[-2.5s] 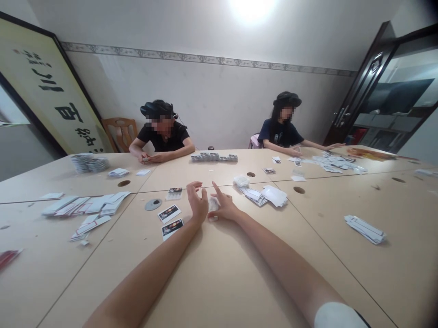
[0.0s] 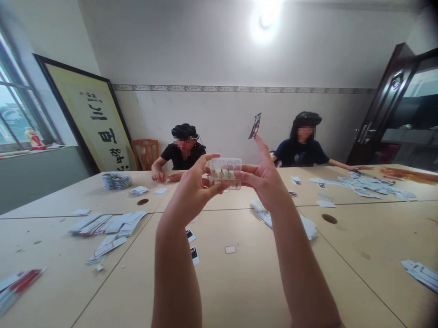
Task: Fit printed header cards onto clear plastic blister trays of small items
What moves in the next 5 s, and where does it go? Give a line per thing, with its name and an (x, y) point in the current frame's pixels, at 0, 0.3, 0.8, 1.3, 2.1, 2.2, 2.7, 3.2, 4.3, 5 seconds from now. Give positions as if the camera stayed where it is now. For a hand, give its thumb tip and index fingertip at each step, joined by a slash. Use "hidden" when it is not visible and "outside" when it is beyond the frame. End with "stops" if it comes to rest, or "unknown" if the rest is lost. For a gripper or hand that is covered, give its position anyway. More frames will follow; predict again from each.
clear plastic tray of small items: (226, 173) (231, 172) (236, 170) (231, 174) (229, 168) (230, 170) (241, 177) (242, 183) (242, 182) (244, 180)
black printed header card: (255, 126) (258, 125) (266, 111) (272, 101) (261, 160) (267, 165) (251, 176) (248, 178) stops
left hand: (231, 182)/(220, 157) (224, 184)/(215, 156) (215, 167)/(213, 166) (230, 175)/(219, 154) (231, 175)/(216, 157) (233, 176)/(219, 160) (246, 187)/(231, 168) (231, 168)/(229, 173) (228, 173)/(229, 171) (230, 167)/(231, 168)
right hand: (233, 170)/(254, 136) (240, 169)/(259, 136) (245, 172)/(268, 126) (250, 175)/(271, 123) (268, 157)/(278, 157) (270, 156)/(280, 159) (250, 170)/(265, 169) (245, 177)/(264, 174) (249, 174)/(267, 173) (246, 173)/(263, 176)

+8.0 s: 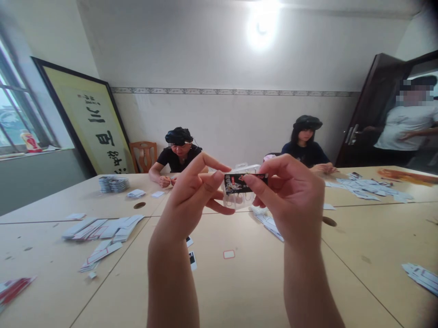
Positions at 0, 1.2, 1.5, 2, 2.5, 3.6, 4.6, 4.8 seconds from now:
left hand: (230, 172)/(225, 176) (229, 175)/(228, 177) (228, 172)/(226, 176) (225, 173)/(227, 175) (233, 181)/(228, 175) (228, 174)/(229, 173) (229, 174)/(229, 174) (231, 178)/(229, 174)

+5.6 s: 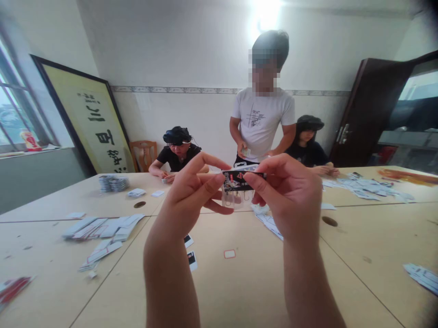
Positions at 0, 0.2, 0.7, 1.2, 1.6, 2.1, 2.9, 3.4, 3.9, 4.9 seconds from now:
left hand: (229, 175)/(228, 173) (230, 174)/(228, 172) (228, 175)/(227, 173) (228, 175)/(227, 173) (229, 174)/(228, 174) (230, 173)/(225, 175) (232, 173)/(224, 177) (234, 172)/(224, 176) (235, 173)/(226, 177) (244, 191)/(219, 175)
right hand: (244, 176)/(258, 179) (243, 175)/(257, 180) (243, 175)/(257, 178) (244, 174)/(255, 178) (242, 173)/(254, 178) (244, 174)/(256, 178) (249, 168)/(255, 172) (252, 164)/(254, 171) (247, 167)/(256, 169) (249, 169)/(256, 178)

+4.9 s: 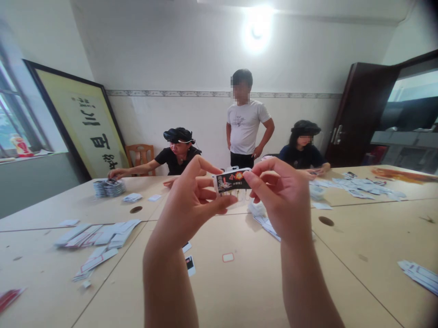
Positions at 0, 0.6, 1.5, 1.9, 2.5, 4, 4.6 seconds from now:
clear plastic tray of small items: (233, 187) (231, 182) (231, 173) (229, 170) stops
black printed header card: (235, 180) (232, 177) (229, 170) (226, 169) (223, 170) stops
left hand: (241, 195)/(216, 180) (238, 188)/(233, 171) (237, 177)/(236, 160) (236, 176)/(234, 158) (230, 175)/(228, 153) (225, 177)/(221, 149) (224, 178)/(222, 148)
right hand: (245, 173)/(253, 182) (243, 172)/(243, 177) (242, 173)/(239, 178) (240, 174)/(235, 179) (234, 176)/(230, 182) stops

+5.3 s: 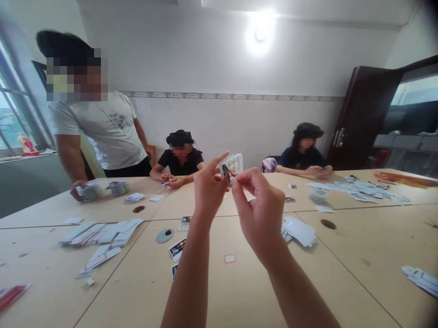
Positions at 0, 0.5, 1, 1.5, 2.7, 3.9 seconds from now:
clear plastic tray of small items: (232, 169) (232, 168) (222, 169) (233, 170) (232, 162) (223, 170)
black printed header card: (228, 173) (229, 174) (250, 178) (260, 173) (248, 171) (255, 174)
left hand: (228, 180)/(228, 152) (228, 179)/(228, 153) (227, 173)/(216, 151) (235, 172)/(229, 172) (240, 174)/(234, 173) (236, 177)/(228, 175)
right hand: (237, 181)/(235, 187) (238, 182)/(236, 188) (258, 179)/(262, 187) (252, 174)/(272, 180) (243, 177)/(249, 168) (249, 173)/(248, 178)

